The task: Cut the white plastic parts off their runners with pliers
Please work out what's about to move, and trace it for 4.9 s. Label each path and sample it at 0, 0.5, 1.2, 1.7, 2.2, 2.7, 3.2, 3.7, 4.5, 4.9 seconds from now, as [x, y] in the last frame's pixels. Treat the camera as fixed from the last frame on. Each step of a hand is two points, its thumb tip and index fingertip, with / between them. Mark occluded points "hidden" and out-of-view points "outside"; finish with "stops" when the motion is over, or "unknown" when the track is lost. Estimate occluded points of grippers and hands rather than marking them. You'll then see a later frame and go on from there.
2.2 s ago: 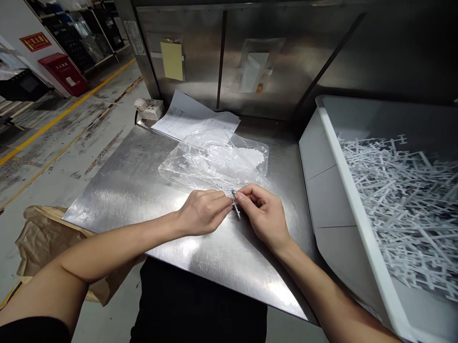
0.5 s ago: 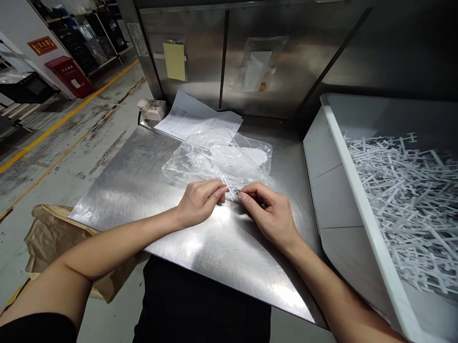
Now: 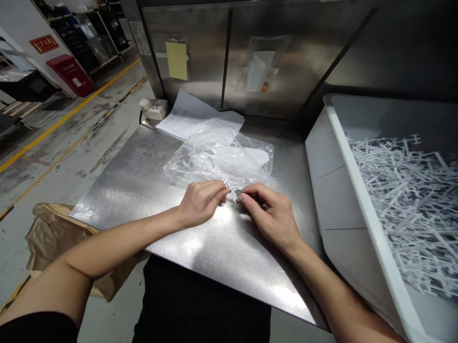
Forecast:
small metal cutting pliers: [240, 193] [242, 196] [239, 197] [238, 198] [244, 192] [248, 187] [249, 185] [242, 191] [246, 190] [247, 188]
white plastic runner with parts: [230, 191] [231, 191] [228, 191] [229, 191] [232, 194] [233, 196] [218, 173] [215, 170] [226, 192] [228, 195]
left hand: [228, 189]/[224, 201] [228, 189]/[224, 201] [227, 188]/[222, 201] [227, 191]/[223, 201] [230, 193]/[224, 203] [236, 200]/[230, 207] [220, 177]/[222, 179] [218, 170]/[216, 176] [224, 190]/[232, 196] [227, 193]/[234, 198]
right hand: [241, 195]/[241, 200] [241, 194]/[241, 202] [239, 198]/[239, 204] [238, 198]/[239, 204] [245, 190]/[245, 199] [250, 189]/[249, 193] [250, 186]/[247, 187] [244, 191]/[242, 196] [247, 191]/[245, 193] [248, 190]/[246, 192]

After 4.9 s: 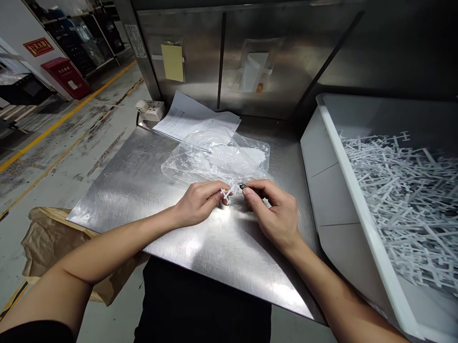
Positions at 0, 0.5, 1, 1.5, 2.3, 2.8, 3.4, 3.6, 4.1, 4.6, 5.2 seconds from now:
small metal cutting pliers: [244, 187] [253, 189] [239, 189] [242, 189] [239, 192] [238, 193] [238, 194] [236, 196] [235, 195] [238, 195] [242, 190]
white plastic runner with parts: [226, 194] [234, 199] [236, 202] [236, 202] [226, 188] [228, 191] [225, 187] [224, 187] [226, 190] [229, 195] [232, 197]
left hand: [224, 192]/[232, 197] [229, 198]/[225, 210] [240, 202]/[238, 205] [235, 203]/[234, 204] [230, 190]/[225, 189] [230, 191]/[225, 194] [228, 188]/[223, 191] [228, 188]/[222, 192] [227, 189]/[224, 193] [225, 191]/[223, 197] [231, 196]/[225, 206]
right hand: [246, 189]/[243, 191] [246, 188]/[243, 190] [240, 193]/[238, 191] [240, 192]/[238, 191] [240, 193]/[238, 193] [240, 192]/[238, 199] [240, 194]/[239, 198] [238, 197]/[237, 200] [237, 194]/[236, 200] [238, 191]/[240, 200] [244, 192]/[242, 193]

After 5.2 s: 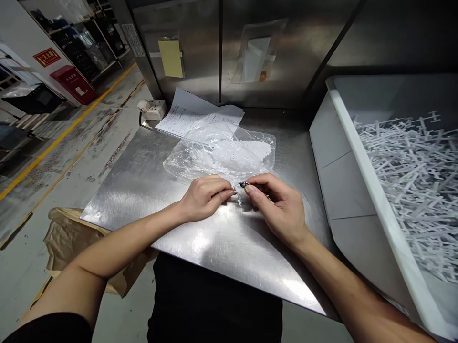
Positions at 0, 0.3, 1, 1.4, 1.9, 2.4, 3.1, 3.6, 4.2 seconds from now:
white plastic runner with parts: [235, 192] [239, 193] [241, 198] [241, 198] stops
left hand: [235, 191]/[229, 201] [237, 196]/[230, 205] [240, 200]/[234, 210] stops
right hand: [247, 187]/[245, 188] [246, 186]/[244, 187] [245, 186]/[242, 189] [246, 187]/[242, 190] [244, 186]/[244, 195] [246, 187]/[245, 193] [243, 190]/[242, 196] stops

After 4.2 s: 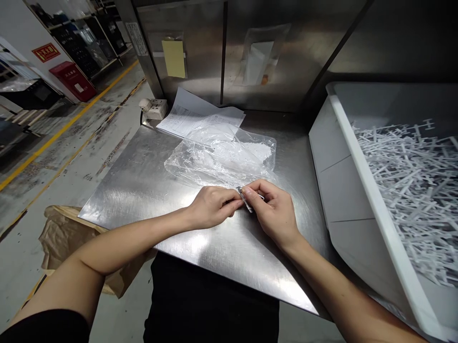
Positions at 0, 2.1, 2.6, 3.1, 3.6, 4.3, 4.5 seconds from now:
small metal cutting pliers: [242, 191] [237, 187] [238, 197] [236, 195] [241, 183] [249, 179] [244, 184]
white plastic runner with parts: hidden hidden hidden hidden [204, 183] [238, 199] [233, 195]
right hand: [244, 187]/[246, 199] [228, 188]/[229, 184] [221, 194]/[222, 190] [231, 197]/[225, 192] [239, 189]/[237, 182] [246, 184]/[246, 182] [245, 186]/[244, 185]

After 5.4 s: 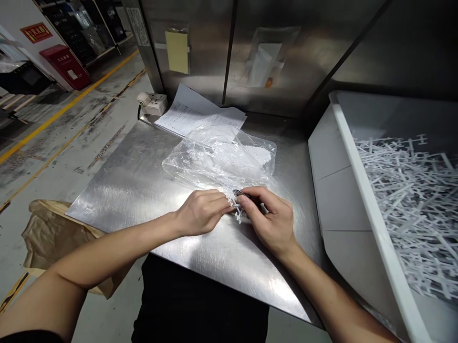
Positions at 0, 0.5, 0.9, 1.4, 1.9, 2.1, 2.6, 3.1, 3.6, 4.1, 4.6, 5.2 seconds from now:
white plastic runner with parts: [236, 207] [237, 205] [236, 204] [236, 207] [238, 207] [237, 204] [221, 185] [223, 187] [225, 190] [225, 190] [229, 192] [223, 189]
left hand: [232, 207]/[224, 214] [233, 205]/[225, 211] [232, 205]/[224, 212] [229, 205]/[225, 212] [234, 207]/[227, 211] [234, 205]/[228, 209] [224, 189]/[222, 198] [224, 190]/[221, 200] [223, 192]/[221, 201] [223, 192]/[221, 201] [227, 192]/[223, 203] [225, 190]/[220, 201]

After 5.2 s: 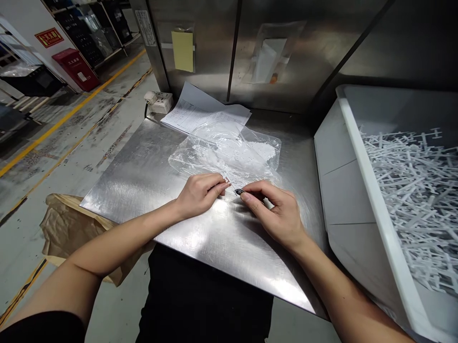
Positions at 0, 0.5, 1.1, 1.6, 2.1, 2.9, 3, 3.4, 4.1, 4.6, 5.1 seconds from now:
small metal cutting pliers: [240, 192] [240, 193] [239, 192] [248, 183] [250, 182] [244, 187] [243, 187] [243, 189] [241, 190] [246, 185] [242, 187]
white plastic runner with parts: [228, 182] [228, 181] [231, 186] [228, 186] [230, 194] [239, 197] stops
left hand: [229, 184]/[224, 195] [229, 184]/[224, 195] [231, 187]/[228, 192] [227, 187]/[228, 194] [231, 191]/[236, 199] [234, 198]/[230, 203] [233, 197]/[229, 203] [231, 196]/[228, 203] [237, 200]/[228, 207] stops
right hand: [243, 194]/[242, 197] [241, 195]/[241, 197] [241, 191]/[241, 199] [250, 183]/[249, 190] [252, 184]/[250, 187] [246, 187]/[245, 194] [246, 188]/[245, 194] [245, 189]/[244, 195] [241, 187]/[241, 195] [250, 183]/[248, 192] [243, 187]/[241, 191]

